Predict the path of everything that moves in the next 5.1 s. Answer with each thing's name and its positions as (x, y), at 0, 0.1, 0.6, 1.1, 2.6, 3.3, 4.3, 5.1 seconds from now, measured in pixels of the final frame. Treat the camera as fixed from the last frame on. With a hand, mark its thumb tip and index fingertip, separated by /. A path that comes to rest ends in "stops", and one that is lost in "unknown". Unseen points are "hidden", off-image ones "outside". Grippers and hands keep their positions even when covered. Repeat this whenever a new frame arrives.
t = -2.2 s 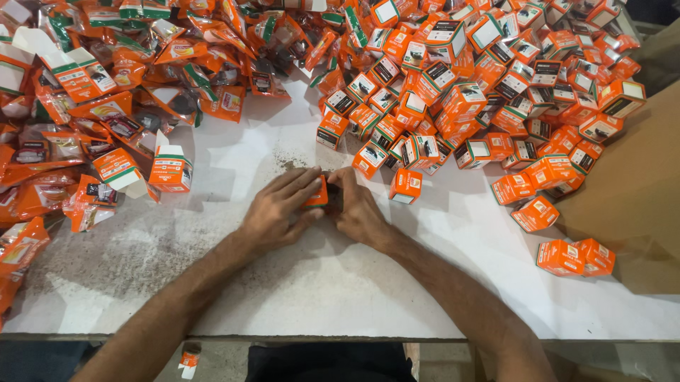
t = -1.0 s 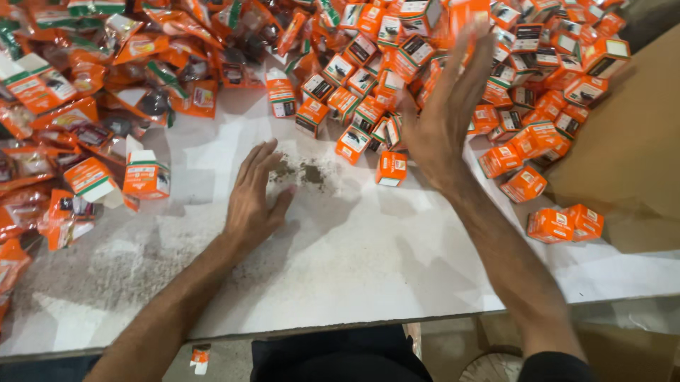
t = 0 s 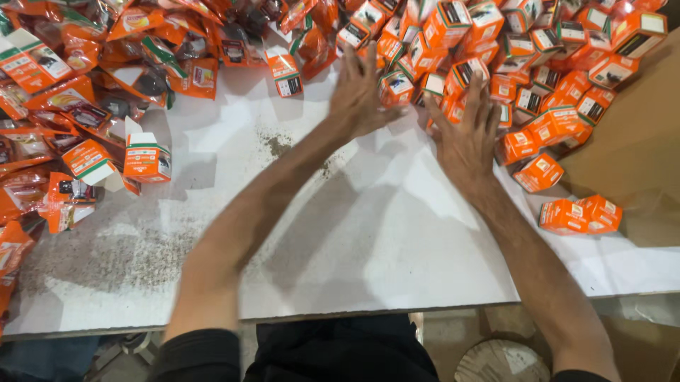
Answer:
small orange carton: (285, 74) (285, 74) (366, 126) (332, 154) (312, 166) (317, 165) hidden hidden
small orange carton: (147, 160) (147, 160) (147, 160) (147, 160) (147, 160) (147, 160) (209, 154) (323, 158)
orange plastic packet: hidden hidden hidden (282, 84) (309, 161) hidden hidden hidden
orange plastic packet: hidden hidden hidden hidden (241, 52) (241, 52) (241, 52) (266, 76)
left hand: (412, 106)/(371, 24) (367, 93)/(341, 20) (314, 99)/(353, 54) (275, 91)/(281, 71) (310, 156)/(310, 154) (316, 182)/(317, 156) (228, 153)/(202, 120) (285, 96)/(253, 56)
right hand: (429, 126)/(425, 88) (420, 136)/(433, 95) (350, 137)/(358, 109) (331, 173)/(337, 136) (323, 186)/(316, 153) (326, 181)/(333, 151) (328, 173)/(344, 122) (327, 172)/(343, 127)

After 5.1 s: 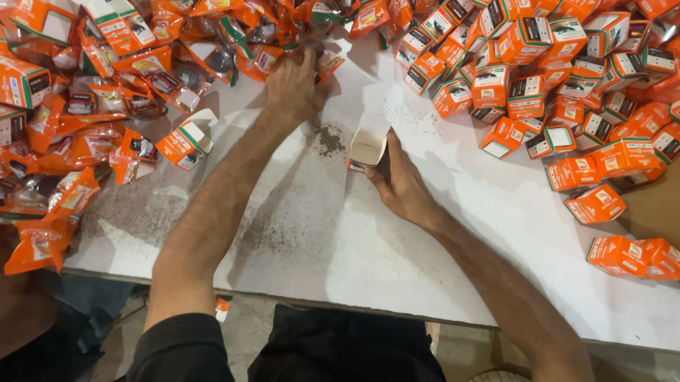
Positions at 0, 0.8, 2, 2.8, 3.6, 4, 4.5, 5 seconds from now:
small orange carton: (368, 154) (363, 158) (359, 159) (358, 157) (463, 87) hidden hidden hidden
small orange carton: (186, 143) (186, 143) (186, 143) (186, 143) (191, 133) (369, 154) (361, 157) (369, 176)
orange plastic packet: (324, 66) (329, 107) (357, 154) hidden hidden hidden hidden hidden
orange plastic packet: (260, 60) (260, 60) (260, 60) (260, 60) (260, 60) (260, 60) (318, 107) (369, 157)
left hand: (338, 88)/(314, 45) (335, 128)/(326, 92) (360, 146)/(350, 147) (356, 170)/(360, 154) (218, 150)/(184, 109) (331, 149)/(351, 116) (315, 122)/(315, 76) (367, 181)/(364, 156)
right hand: (367, 169)/(390, 126) (369, 173)/(375, 144) (368, 178)/(368, 143) (369, 175)/(379, 150) (396, 138)/(437, 101) (368, 173)/(374, 140) (368, 173)/(374, 137) (374, 184)/(366, 146)

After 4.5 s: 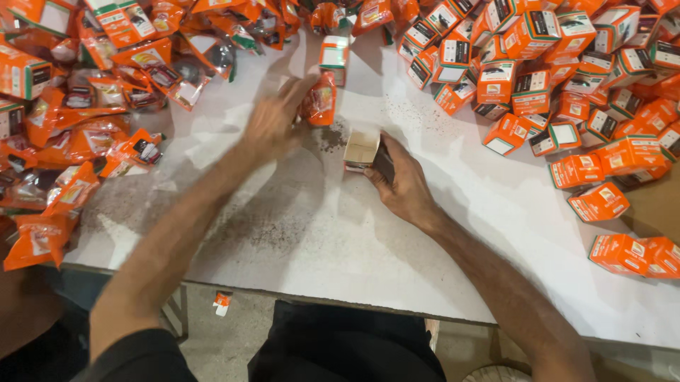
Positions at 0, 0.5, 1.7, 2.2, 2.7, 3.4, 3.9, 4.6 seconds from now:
small orange carton: (363, 153) (368, 173) (355, 157) (360, 158) (359, 154) hidden hidden hidden
small orange carton: (334, 58) (334, 58) (334, 58) (334, 58) (334, 58) (379, 86) (378, 143) (387, 168)
orange plastic packet: (320, 102) (371, 153) (355, 153) hidden hidden hidden hidden hidden
orange plastic packet: hidden hidden hidden hidden hidden (327, 15) (331, 24) (367, 158)
left hand: (316, 117)/(317, 70) (369, 178)/(366, 152) (348, 139)/(349, 141) (353, 176)/(364, 151) (352, 174)/(356, 163) (368, 108)/(367, 68) (348, 72)/(343, 39) (353, 164)/(353, 156)
right hand: (369, 170)/(376, 133) (376, 180)/(368, 143) (373, 176)/(358, 146) (363, 174)/(375, 151) (366, 175)/(363, 159) (398, 132)/(412, 102) (367, 164)/(378, 129) (368, 176)/(367, 151)

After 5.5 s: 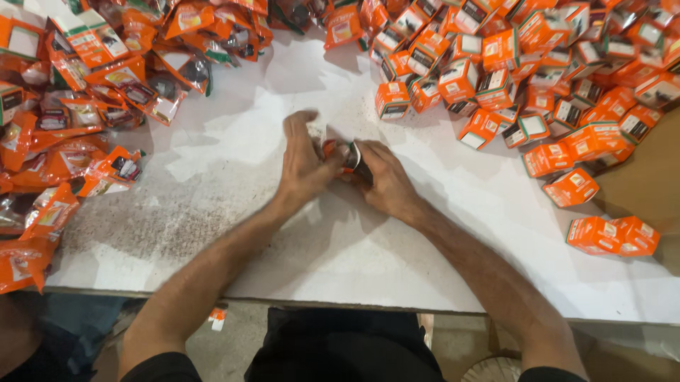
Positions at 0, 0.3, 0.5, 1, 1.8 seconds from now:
left hand: (340, 150)/(324, 126) (341, 147)/(326, 150) (334, 155)/(337, 147) (332, 143)/(327, 146) (329, 173)/(344, 162)
right hand: (351, 180)/(351, 143) (353, 179)/(356, 138) (353, 179)/(349, 139) (351, 178)/(346, 145) (351, 178)/(350, 157)

